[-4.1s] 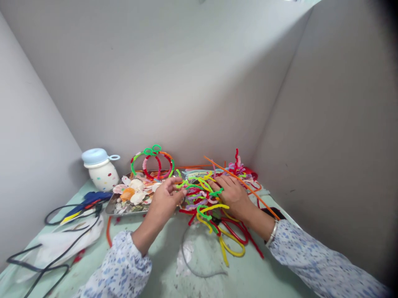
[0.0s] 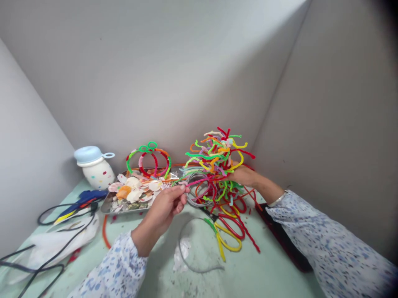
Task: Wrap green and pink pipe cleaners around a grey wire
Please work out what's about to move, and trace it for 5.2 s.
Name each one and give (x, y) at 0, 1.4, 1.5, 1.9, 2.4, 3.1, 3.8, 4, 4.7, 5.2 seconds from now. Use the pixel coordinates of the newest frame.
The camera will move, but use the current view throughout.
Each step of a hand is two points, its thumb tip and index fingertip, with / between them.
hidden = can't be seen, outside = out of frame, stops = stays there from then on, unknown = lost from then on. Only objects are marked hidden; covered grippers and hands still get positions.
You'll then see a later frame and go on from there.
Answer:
bunch of multicoloured pipe cleaners: (219, 161) (222, 159) (223, 160) (229, 164) (235, 168) (235, 172) stops
pink pipe cleaner: (204, 180) (188, 169) (184, 167) (179, 161) (184, 156) (215, 203) stops
left hand: (186, 187)/(190, 192) (166, 172)/(165, 180) (163, 171)/(163, 178) (156, 165)/(150, 181) (159, 169)/(162, 176) (195, 243)/(196, 253) (194, 243)/(189, 255) (198, 247)/(190, 259) (199, 251)/(195, 267) (193, 241)/(199, 254)
right hand: (217, 179)/(213, 172) (231, 175)/(225, 171) (233, 174)/(227, 171) unknown

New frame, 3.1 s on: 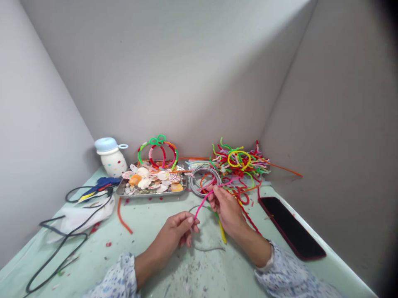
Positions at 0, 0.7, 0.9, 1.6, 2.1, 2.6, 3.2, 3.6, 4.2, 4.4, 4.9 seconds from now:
pink pipe cleaner: (218, 187) (215, 189) (215, 190) (217, 190) (217, 189) (217, 191) (217, 192) (216, 192) (215, 191) (213, 192) (206, 198)
left hand: (197, 217)/(198, 228) (196, 219)/(192, 230) (200, 222)/(192, 233) (200, 227)/(197, 240) (195, 217)/(201, 230) (196, 215)/(194, 227) (195, 217)/(197, 225) (196, 216)/(193, 225) (195, 219)/(193, 225) (195, 223)/(193, 229) (197, 220)/(201, 225)
right hand: (216, 184)/(209, 189) (205, 197)/(203, 206) (204, 198)/(203, 208) (204, 198)/(205, 211) (205, 197)/(205, 208) (207, 196)/(206, 207) (204, 199)/(201, 205) (207, 197)/(206, 205) (212, 191)/(213, 198) (211, 192)/(210, 197) (202, 201)/(202, 209)

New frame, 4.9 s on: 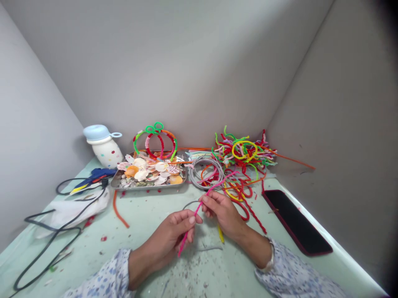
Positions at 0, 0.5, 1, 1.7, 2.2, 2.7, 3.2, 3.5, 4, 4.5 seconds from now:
pink pipe cleaner: (208, 193) (206, 202) (207, 217) (196, 220) (193, 218) (193, 223) stops
left hand: (198, 217)/(201, 222) (197, 220)/(201, 230) (198, 224)/(205, 235) (200, 221)/(195, 233) stops
right hand: (203, 196)/(203, 204) (214, 186)/(216, 192) (215, 185)/(217, 190) (208, 191)/(208, 199) (212, 187)/(212, 186) (221, 179)/(220, 183) (224, 175)/(227, 181) (225, 173)/(223, 180) (224, 176)/(226, 181) (222, 176)/(221, 179)

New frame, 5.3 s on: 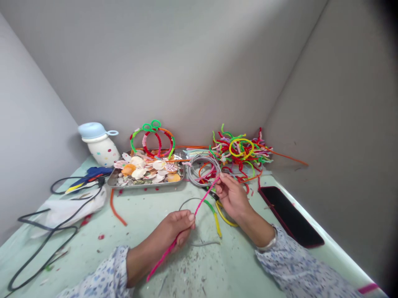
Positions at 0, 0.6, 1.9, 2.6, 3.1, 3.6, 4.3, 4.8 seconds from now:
pink pipe cleaner: (191, 220) (191, 220) (199, 193) (215, 182) (197, 174) (196, 170) (207, 173) (205, 169)
left hand: (195, 214)/(193, 229) (197, 214)/(194, 227) (193, 208)/(190, 219) (196, 212)/(196, 219) (195, 213)/(195, 217) (196, 212)/(195, 220) (191, 206)/(193, 218) (197, 212)/(195, 220)
right hand: (220, 174)/(221, 179) (221, 175)/(225, 178) (198, 193)/(198, 201) (212, 180)/(214, 189) (200, 197)/(199, 202) (197, 200)/(200, 206) (196, 202)/(199, 207) (195, 204)/(199, 210)

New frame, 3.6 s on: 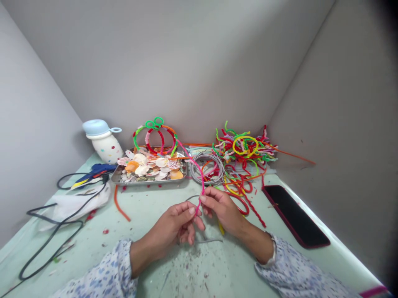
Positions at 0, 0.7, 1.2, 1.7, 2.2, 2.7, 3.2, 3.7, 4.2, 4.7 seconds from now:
pink pipe cleaner: (198, 167) (210, 170) (208, 166) (236, 157) (234, 158) (224, 161) (222, 162) (221, 164) (228, 165) (221, 167)
left hand: (198, 209)/(198, 217) (193, 203)/(196, 215) (199, 209)/(197, 216) (193, 200)/(193, 194) (195, 193)/(194, 194) (199, 196)/(198, 196) (198, 196)/(197, 197) (199, 197)/(202, 199) (198, 197)/(201, 199) (199, 199)/(201, 202)
right hand: (200, 197)/(202, 203) (198, 199)/(201, 204) (198, 201)/(201, 207) (218, 178)/(219, 186) (211, 186)/(213, 189) (206, 189)/(208, 191) (204, 191)/(205, 193) (204, 192)/(204, 194) (202, 194)/(202, 195) (202, 194)/(202, 199)

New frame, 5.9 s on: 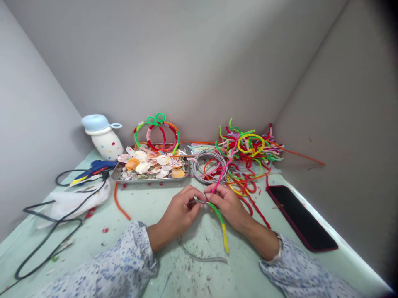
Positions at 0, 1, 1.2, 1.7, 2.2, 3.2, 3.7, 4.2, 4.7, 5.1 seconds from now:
right hand: (207, 195)/(206, 194) (206, 193)/(203, 195) (208, 190)/(204, 196) (205, 194)/(205, 201) (206, 196)/(206, 202) (205, 197)/(205, 205) (205, 196)/(206, 205) (207, 194)/(207, 201) (206, 196)/(207, 205) (204, 196)/(203, 200)

